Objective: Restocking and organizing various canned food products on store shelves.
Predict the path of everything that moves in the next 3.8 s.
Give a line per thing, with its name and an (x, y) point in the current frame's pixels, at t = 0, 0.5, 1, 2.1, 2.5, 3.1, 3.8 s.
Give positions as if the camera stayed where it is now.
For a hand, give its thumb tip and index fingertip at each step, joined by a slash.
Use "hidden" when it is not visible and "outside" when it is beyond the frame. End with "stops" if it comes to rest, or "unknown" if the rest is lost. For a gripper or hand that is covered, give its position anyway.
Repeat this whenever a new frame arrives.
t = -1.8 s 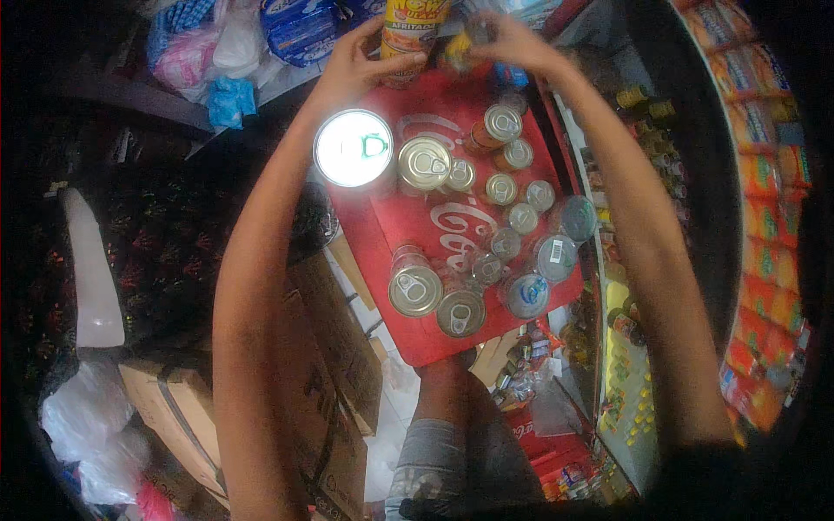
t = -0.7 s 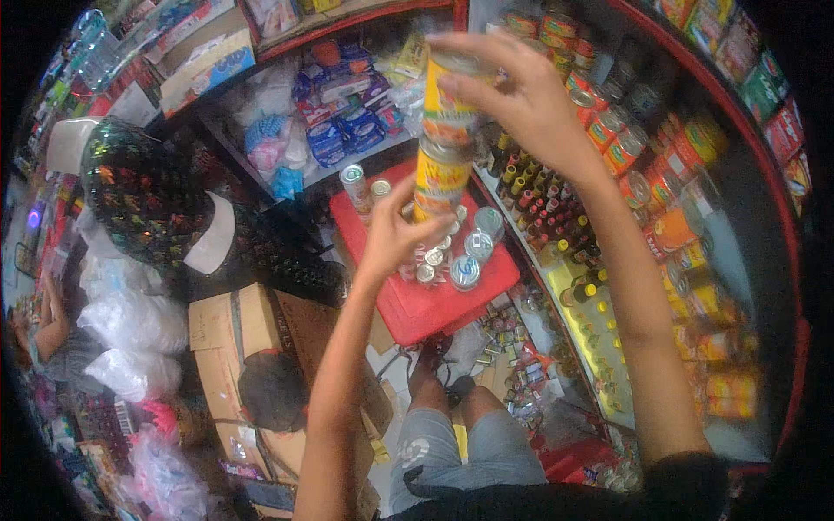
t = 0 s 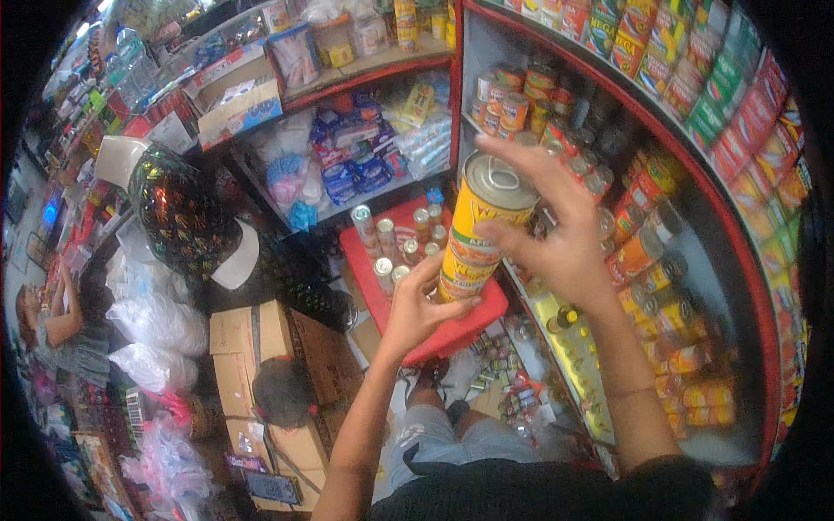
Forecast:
stack of yellow Wow Ulam Afritada cans: (480, 232) (409, 80) (387, 65) hidden hidden hidden hidden
left hand: (474, 302)/(463, 257) (417, 151)/(406, 126) (405, 116)/(384, 97) unknown
right hand: (478, 234)/(488, 140) (396, 91)/(409, 60) (376, 68)/(383, 50) unknown

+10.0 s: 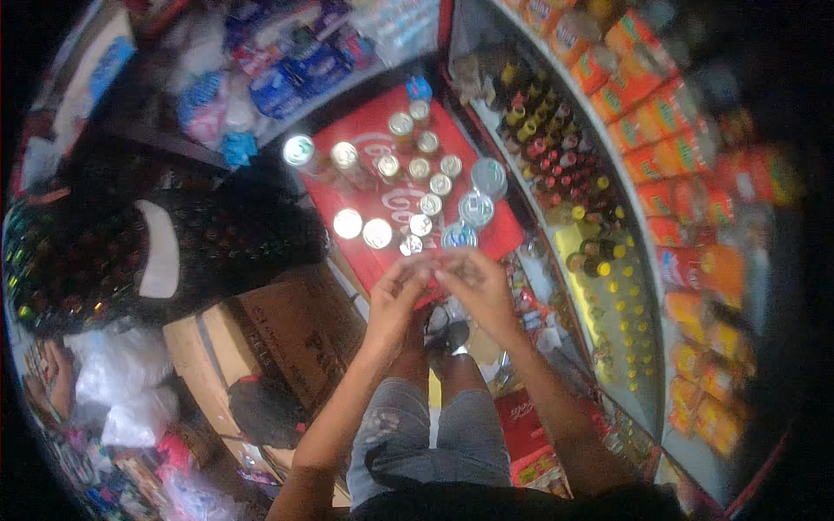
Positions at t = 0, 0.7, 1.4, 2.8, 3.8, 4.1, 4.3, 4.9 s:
stack of yellow Wow Ulam Menudo cans: (401, 133) (405, 126) (431, 130) (457, 158) (420, 326) (384, 357) (385, 342) (379, 267)
left hand: (427, 273)/(429, 256) (432, 202)/(424, 187) (427, 176)/(406, 147) (456, 201)/(431, 170) (441, 328)/(404, 305) (414, 346)/(377, 328) (413, 339)/(379, 319) (402, 289)/(376, 272)
right hand: (442, 275)/(442, 256) (404, 143)/(410, 113) (415, 156)/(429, 129) (456, 165)/(474, 119) (413, 355)/(423, 286) (378, 384)/(384, 319) (372, 371)/(380, 316) (367, 312)/(367, 275)

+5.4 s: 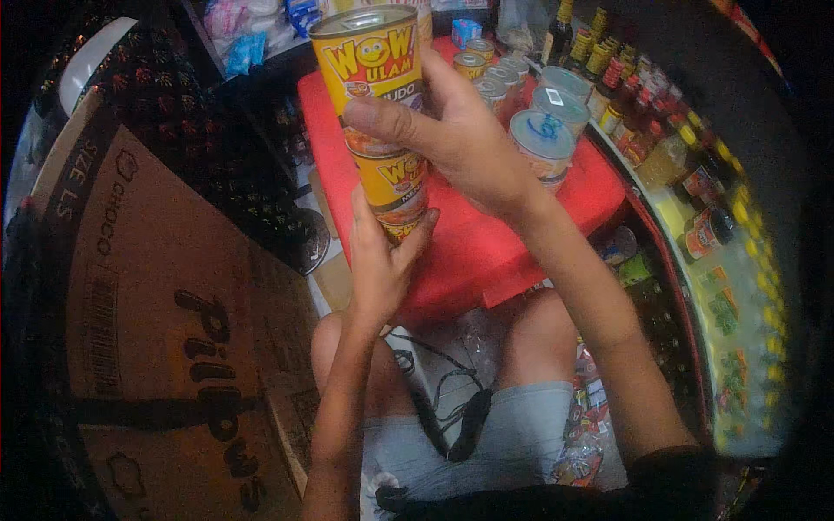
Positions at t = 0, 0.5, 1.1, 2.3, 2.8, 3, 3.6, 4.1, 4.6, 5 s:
stack of yellow Wow Ulam Menudo cans: (383, 124) (400, 117) (393, 128) (391, 138) (393, 138) (403, 129) (423, 122) (435, 105) (403, 118) (402, 123)
left hand: (429, 213)/(386, 173) (441, 197)/(397, 155) (428, 197)/(382, 154) (432, 211)/(385, 165) (431, 208)/(384, 162) (442, 203)/(393, 157) (449, 191)/(402, 146) (450, 185)/(404, 147) (439, 198)/(391, 161) (434, 204)/(385, 164)
right hand: (352, 116)/(352, 64) (384, 161)/(384, 96) (502, 78)/(487, 66) (454, 48)/(473, 39) (462, 40)/(465, 29) (480, 53)/(470, 37) (467, 3)/outside (442, 21)/(442, 10) (427, 23)/(424, 18) (429, 15)/(418, 20)

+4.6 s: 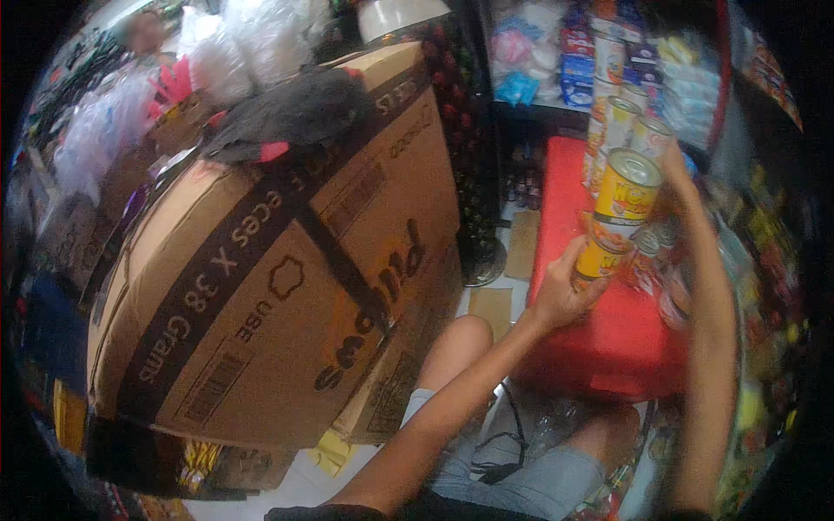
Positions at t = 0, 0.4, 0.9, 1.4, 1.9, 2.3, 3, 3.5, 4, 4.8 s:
stack of yellow Wow Ulam Menudo cans: (616, 215) (615, 219) (609, 223) (604, 228) (609, 225) (611, 225) (607, 225) (597, 228) (590, 231) (601, 229)
left hand: (611, 278)/(596, 238) (607, 280)/(591, 238) (603, 280)/(589, 242) (601, 282)/(584, 239) (602, 281)/(588, 241) (604, 280)/(589, 242) (601, 281)/(587, 241) (592, 278)/(589, 245) (584, 277)/(584, 243) (592, 278)/(589, 247)
right hand: (655, 148)/(654, 142) (658, 142)/(649, 141) (642, 168)/(654, 130) (637, 165)/(654, 135) (643, 162)/(661, 142) (644, 165)/(660, 146) (642, 167)/(668, 133) (661, 168)/(673, 139) (665, 186)/(673, 183) (653, 105)/(665, 95)

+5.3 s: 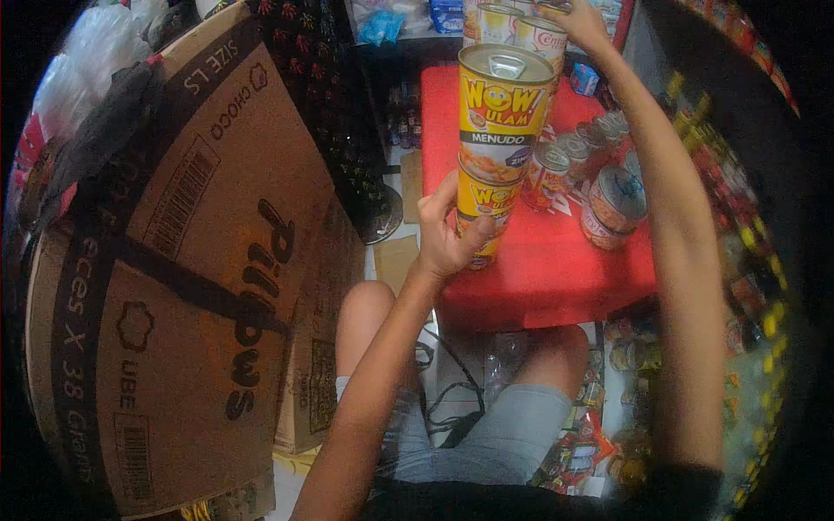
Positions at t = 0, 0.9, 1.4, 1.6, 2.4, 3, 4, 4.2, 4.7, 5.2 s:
stack of yellow Wow Ulam cans with red-brown band: hidden (536, 21) (557, 31) (562, 27) hidden hidden hidden hidden hidden hidden
left hand: (495, 214)/(483, 176) (491, 215)/(479, 176) (495, 219)/(504, 192) (500, 212)/(509, 194) unknown
right hand: (540, 11)/(557, 5) (528, 80)/(533, 76) (535, 85)/(549, 86) (549, 76)/(560, 76) unknown

